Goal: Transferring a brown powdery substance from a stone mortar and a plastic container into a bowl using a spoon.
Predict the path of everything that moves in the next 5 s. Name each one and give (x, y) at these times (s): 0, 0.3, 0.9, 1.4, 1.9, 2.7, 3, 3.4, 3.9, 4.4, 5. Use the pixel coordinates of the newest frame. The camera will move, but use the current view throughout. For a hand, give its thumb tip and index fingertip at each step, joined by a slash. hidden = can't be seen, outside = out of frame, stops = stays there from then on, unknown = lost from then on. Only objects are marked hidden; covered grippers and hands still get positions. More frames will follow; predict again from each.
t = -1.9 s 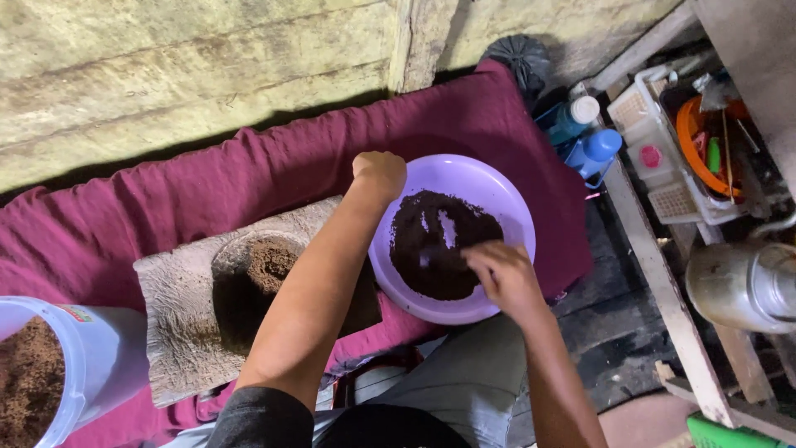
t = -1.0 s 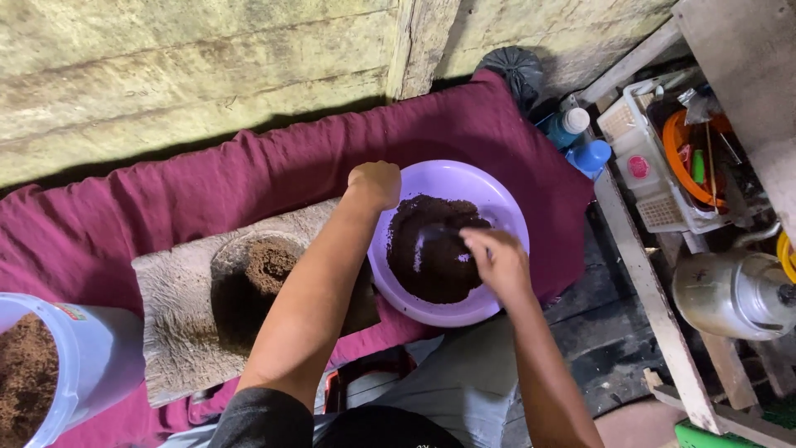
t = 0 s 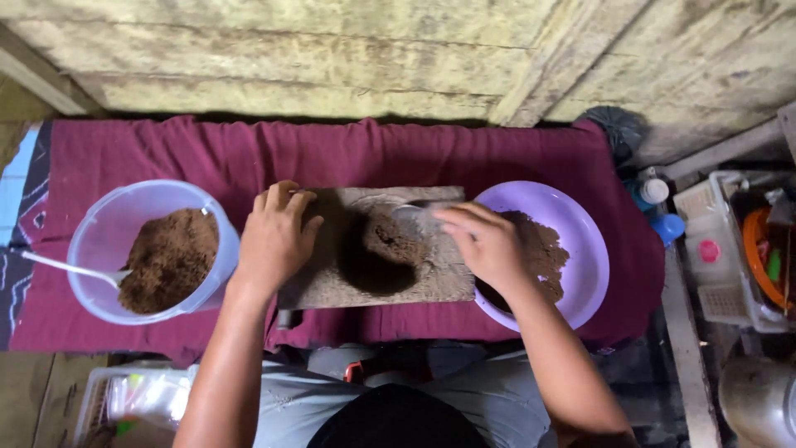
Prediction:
metal spoon: (433, 212) (405, 231) (411, 241) (384, 262) (421, 248) (418, 233) (423, 230) (430, 219) (461, 217) (573, 264) (532, 282)
left hand: (318, 223)/(312, 198) (311, 230)/(317, 199) (308, 231)/(318, 200) (306, 232)/(318, 198) (306, 233)/(318, 199) (307, 233)/(320, 198) (306, 233)/(319, 198) (317, 219)/(330, 198) (363, 210)/(414, 195) (540, 189)/(539, 184) (469, 203)/(468, 208)
right hand: (444, 225)/(433, 216) (413, 246)/(404, 242) (415, 251)/(408, 254) (396, 261)/(387, 269) (434, 248)/(421, 252) (429, 229)/(425, 235) (441, 217)/(433, 224) (454, 196)/(441, 204) (489, 188)/(473, 203) (604, 268)/(588, 276) (539, 290)/(533, 289)

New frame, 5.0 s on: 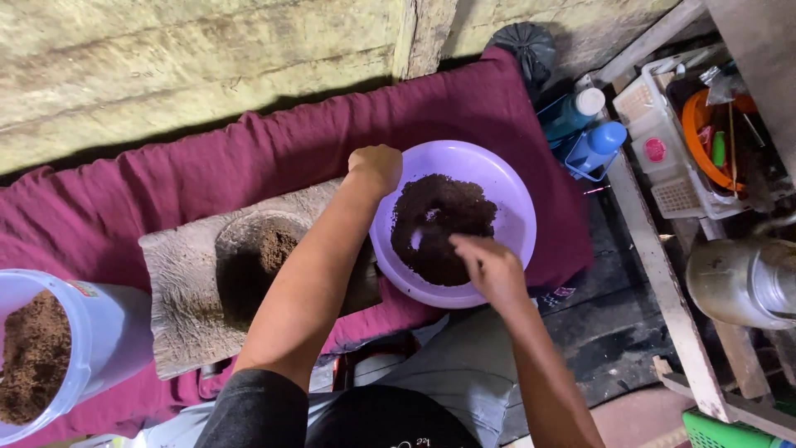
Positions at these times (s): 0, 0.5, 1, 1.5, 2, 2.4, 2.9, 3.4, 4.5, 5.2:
metal spoon: (453, 241) (454, 239) (452, 227) (456, 209) (494, 195) (475, 274) (459, 267) (480, 195) (466, 230) (472, 225)
right hand: (461, 248)/(455, 249) (462, 244)/(454, 242) (462, 227)/(454, 225) (465, 220)/(456, 216) (499, 204)/(495, 193) (485, 287)/(485, 292) (468, 270)/(461, 268) (487, 201)/(482, 196) (469, 244)/(468, 239) (483, 240)/(474, 231)

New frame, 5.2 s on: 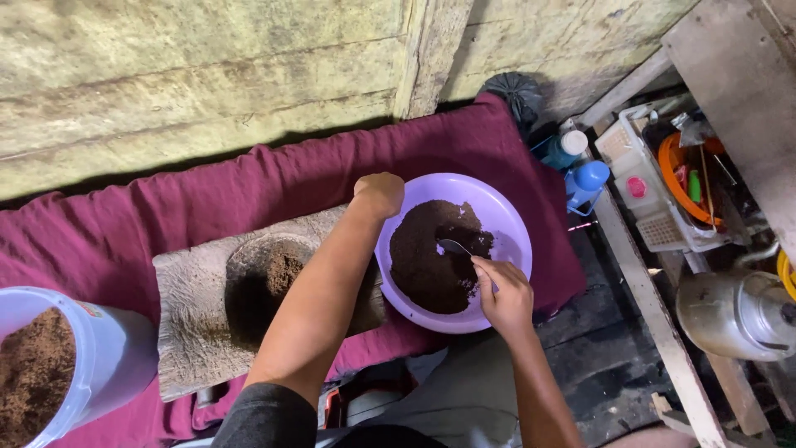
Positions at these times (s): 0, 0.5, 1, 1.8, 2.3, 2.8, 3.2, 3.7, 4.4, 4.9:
metal spoon: (469, 254) (471, 258) (359, 261) (277, 257) (302, 267) (293, 257) (290, 262) (445, 231) (454, 285) (484, 257)
left hand: (382, 199)/(388, 204) (391, 189)/(392, 192) (195, 266)/(213, 220) (196, 311)/(200, 277) (196, 309)/(201, 275) (156, 308)/(169, 264) (170, 311)/(225, 259) (323, 215)/(355, 190) (376, 202)/(382, 204) (375, 204)/(382, 207)
right hand: (480, 268)/(471, 259) (482, 267)/(474, 260) (388, 262)/(370, 259) (295, 265)/(289, 263) (304, 259)/(304, 266) (303, 233)/(300, 246) (299, 224)/(295, 243) (475, 195)/(457, 208) (467, 291)/(458, 288) (493, 263)/(487, 259)

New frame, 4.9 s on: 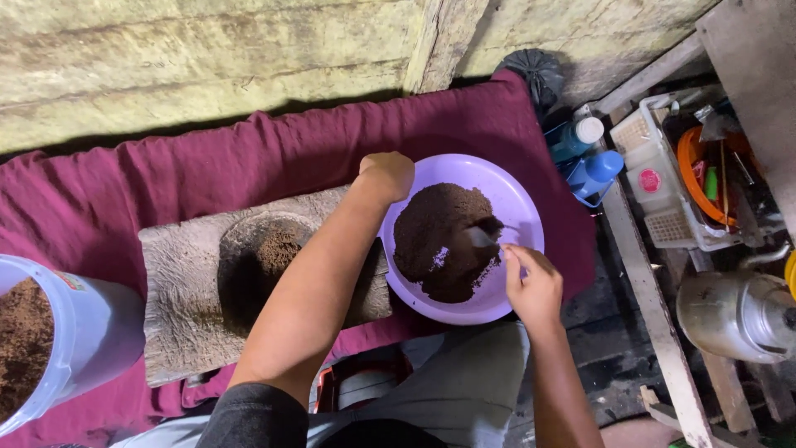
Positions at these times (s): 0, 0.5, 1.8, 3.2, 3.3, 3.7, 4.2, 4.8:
metal spoon: (500, 245) (447, 231) (508, 231) (290, 255) (299, 235) (301, 252) (310, 239) (308, 229)
rectangular stone mortar: (264, 281) (264, 281) (264, 281) (277, 266) (279, 266) (278, 267) (267, 273) (266, 277)
left hand: (388, 183)/(395, 187) (387, 180)/(395, 187) (401, 174)/(409, 173) (179, 293)/(194, 253) (180, 293)/(196, 252) (180, 294)/(197, 251) (178, 298)/(181, 262) (199, 277)/(263, 231)
right hand: (509, 252)/(503, 248) (458, 236)/(448, 232) (538, 243)/(525, 240) (302, 259)/(291, 261) (314, 241)/(302, 241) (303, 241)/(317, 259) (316, 215)/(317, 229) (312, 189)/(316, 210)

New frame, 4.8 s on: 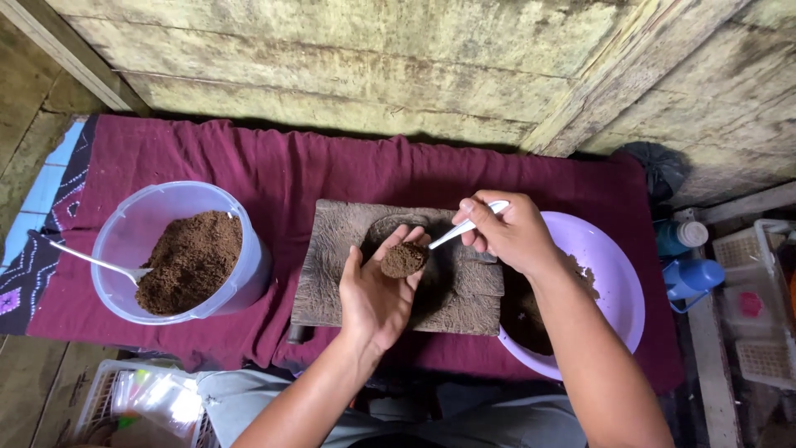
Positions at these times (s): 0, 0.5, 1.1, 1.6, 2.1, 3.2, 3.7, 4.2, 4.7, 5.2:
metal spoon: (448, 235) (610, 259) (568, 334) (598, 306) (576, 278) (590, 257) (540, 273) (539, 315) (572, 246) (561, 277)
left hand: (349, 246)/(405, 226) (496, 210)/(545, 211) (497, 223)/(497, 222) (497, 222)/(495, 224) (498, 221)/(495, 221) (494, 225)/(497, 218) (494, 223)/(495, 217) (494, 225)/(492, 226) stops
right hand: (464, 202)/(458, 221) (659, 229)/(634, 243) (587, 339)/(580, 334) (603, 321)/(596, 313) (586, 293)/(581, 283) (596, 249)/(593, 249) (548, 274)/(534, 278) (542, 314)/(538, 320) (583, 238)/(579, 241) (568, 272)/(565, 275)

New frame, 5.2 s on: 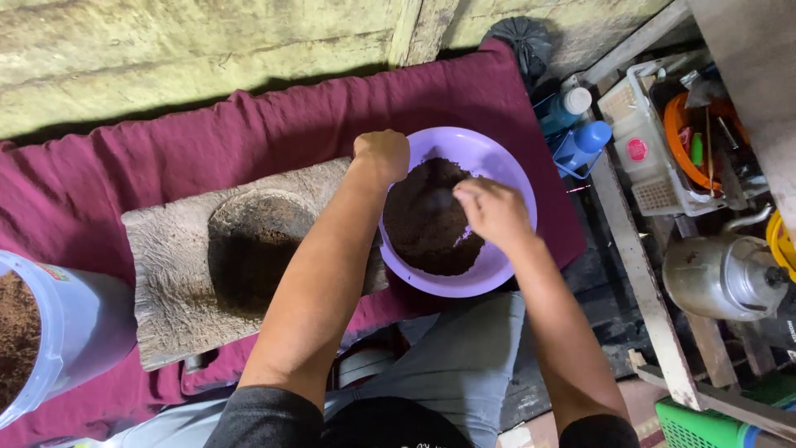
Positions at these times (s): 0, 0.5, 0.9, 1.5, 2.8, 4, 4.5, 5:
metal spoon: (454, 197) (502, 162) (387, 143) (262, 273) (273, 205) (296, 198) (411, 165) (522, 212)
rectangular stone mortar: (254, 260) (254, 260) (254, 260) (269, 250) (275, 247) (270, 255) stops
left hand: (389, 160)/(389, 163) (391, 124)/(401, 124) (229, 234)/(238, 202) (196, 292)/(207, 266) (191, 299)/(209, 269) (157, 271)/(160, 226) (278, 183)/(340, 149) (420, 152)/(414, 142)
right hand: (457, 190)/(458, 192) (536, 161)/(518, 162) (436, 141)/(420, 137) (272, 279)/(264, 287) (296, 208)/(281, 208) (312, 164)/(302, 180) (441, 125)/(425, 142) (541, 220)/(528, 216)

